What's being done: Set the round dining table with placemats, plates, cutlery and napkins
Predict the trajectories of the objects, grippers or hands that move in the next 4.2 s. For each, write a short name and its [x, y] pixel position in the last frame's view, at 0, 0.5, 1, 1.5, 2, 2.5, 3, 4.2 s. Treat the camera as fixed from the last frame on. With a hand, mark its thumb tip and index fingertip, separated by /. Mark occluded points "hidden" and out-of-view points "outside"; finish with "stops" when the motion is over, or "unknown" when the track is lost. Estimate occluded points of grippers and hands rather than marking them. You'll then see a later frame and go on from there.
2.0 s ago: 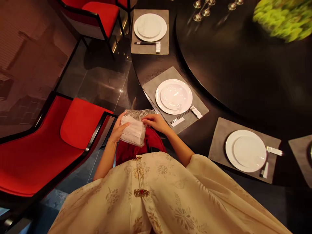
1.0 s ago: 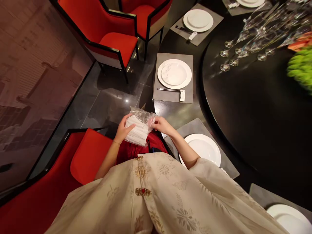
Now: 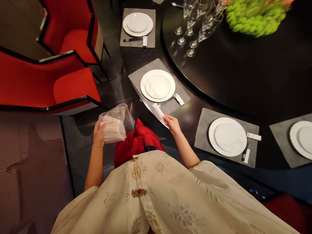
clear plastic bag of slim white packets: [114, 126] [114, 104] [117, 74] [111, 64] [101, 34] [91, 20] outside outside
slim white packet: [158, 111] [163, 109] [167, 107] stops
slim white packet: hidden hidden hidden hidden [113, 33] [134, 43] stops
left hand: [107, 124]/[103, 118] [107, 98]/[106, 94] [111, 67]/[112, 63] [111, 58]/[114, 55] [100, 27]/[105, 28] [87, 11]/[90, 12] outside outside
right hand: [163, 117]/[162, 118] [158, 112]/[159, 112] [132, 66]/[131, 69] [118, 59]/[120, 63] [114, 30]/[113, 35] [131, 42]/[132, 42] [133, 45]/[133, 47] [133, 42]/[131, 45]

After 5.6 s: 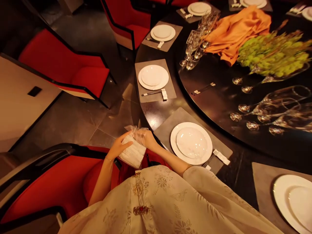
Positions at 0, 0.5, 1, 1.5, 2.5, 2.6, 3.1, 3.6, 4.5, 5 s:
clear plastic bag of slim white packets: [133, 149] [118, 123] [101, 84] [115, 69] [117, 33] [117, 30] [130, 19] [135, 13] [145, 7] outside
slim white packet: hidden [130, 115] [148, 98] [151, 101] hidden hidden hidden [156, 108] stops
slim white packet: hidden hidden hidden hidden hidden hidden [139, 16] [155, 31] [158, 40] [158, 40]
left hand: [132, 142]/[132, 131] [115, 116]/[116, 111] [96, 79]/[96, 78] [113, 63]/[115, 63] [118, 27]/[121, 29] [119, 25]/[122, 28] [131, 16]/[133, 20] [136, 7]/[136, 11] [147, 3]/[148, 8] outside
right hand: [133, 137]/[131, 136] [129, 108]/[131, 111] [153, 95]/[152, 96] [156, 96]/[156, 97] [119, 28]/[120, 34] [120, 23]/[120, 30] [141, 14]/[141, 17] [158, 33]/[157, 33] [153, 7]/[160, 12] outside

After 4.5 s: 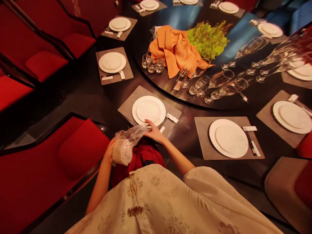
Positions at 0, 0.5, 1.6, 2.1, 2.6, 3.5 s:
clear plastic bag of slim white packets: [125, 147] [121, 122] [144, 35] [148, 39] [145, 38] [145, 38]
clear plastic bag of printed napkin packets: [154, 32] [154, 32] [154, 32] [153, 14] outside [104, 41]
left hand: [118, 142]/[119, 139] [116, 112]/[122, 111] [140, 34]/[142, 30] [143, 45]/[147, 41] [143, 24]/[142, 16] [90, 8]/[96, 20]
right hand: [143, 133]/[144, 122] [123, 110]/[122, 114] [157, 32]/[157, 32] unknown

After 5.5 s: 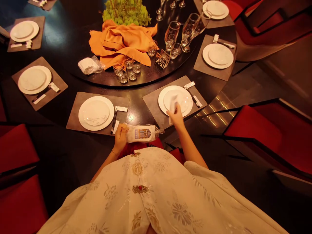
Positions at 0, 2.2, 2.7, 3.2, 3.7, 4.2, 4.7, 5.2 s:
clear plastic bag of printed napkin packets: [141, 134] [35, 194] outside outside outside outside outside outside
printed napkin packet: [173, 107] [161, 117] [161, 117] [161, 117] [161, 117] hidden hidden hidden
printed napkin packet: hidden [75, 125] [80, 117] [81, 114] [84, 112] stops
left hand: [124, 127]/[126, 132] [28, 207]/[38, 205] outside outside outside outside outside outside
right hand: [165, 112]/[170, 103] [65, 125]/[67, 118] [71, 116]/[73, 111] [66, 121]/[73, 115] outside outside outside outside/[5, 59]

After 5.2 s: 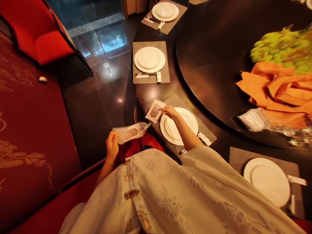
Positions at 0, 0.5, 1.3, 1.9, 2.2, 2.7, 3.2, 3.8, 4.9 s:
clear plastic bag of printed napkin packets: [131, 133] [122, 116] [104, 73] [98, 51] [100, 19] outside outside outside outside
printed napkin packet: [155, 111] [152, 114] [136, 77] hidden hidden hidden hidden hidden hidden
printed napkin packet: hidden hidden hidden [112, 25] [141, 37] [142, 30] outside hidden hidden
left hand: [116, 135]/[118, 138] [105, 115]/[107, 119] [94, 72]/[96, 77] [84, 44]/[86, 50] [88, 13]/[90, 19] outside outside outside outside
right hand: [158, 110]/[160, 112] [158, 117]/[152, 110] unknown

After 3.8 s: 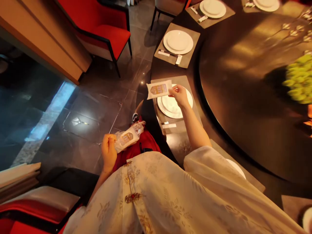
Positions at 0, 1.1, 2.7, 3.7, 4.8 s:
clear plastic bag of printed napkin packets: [128, 138] [134, 31] outside outside outside
printed napkin packet: [159, 89] [162, 16] hidden hidden hidden
printed napkin packet: hidden hidden hidden [193, 5] outside
left hand: [111, 137]/[115, 140] [125, 5]/[126, 14] outside outside outside
right hand: [169, 90]/[172, 91] [127, 44]/[126, 42] unknown

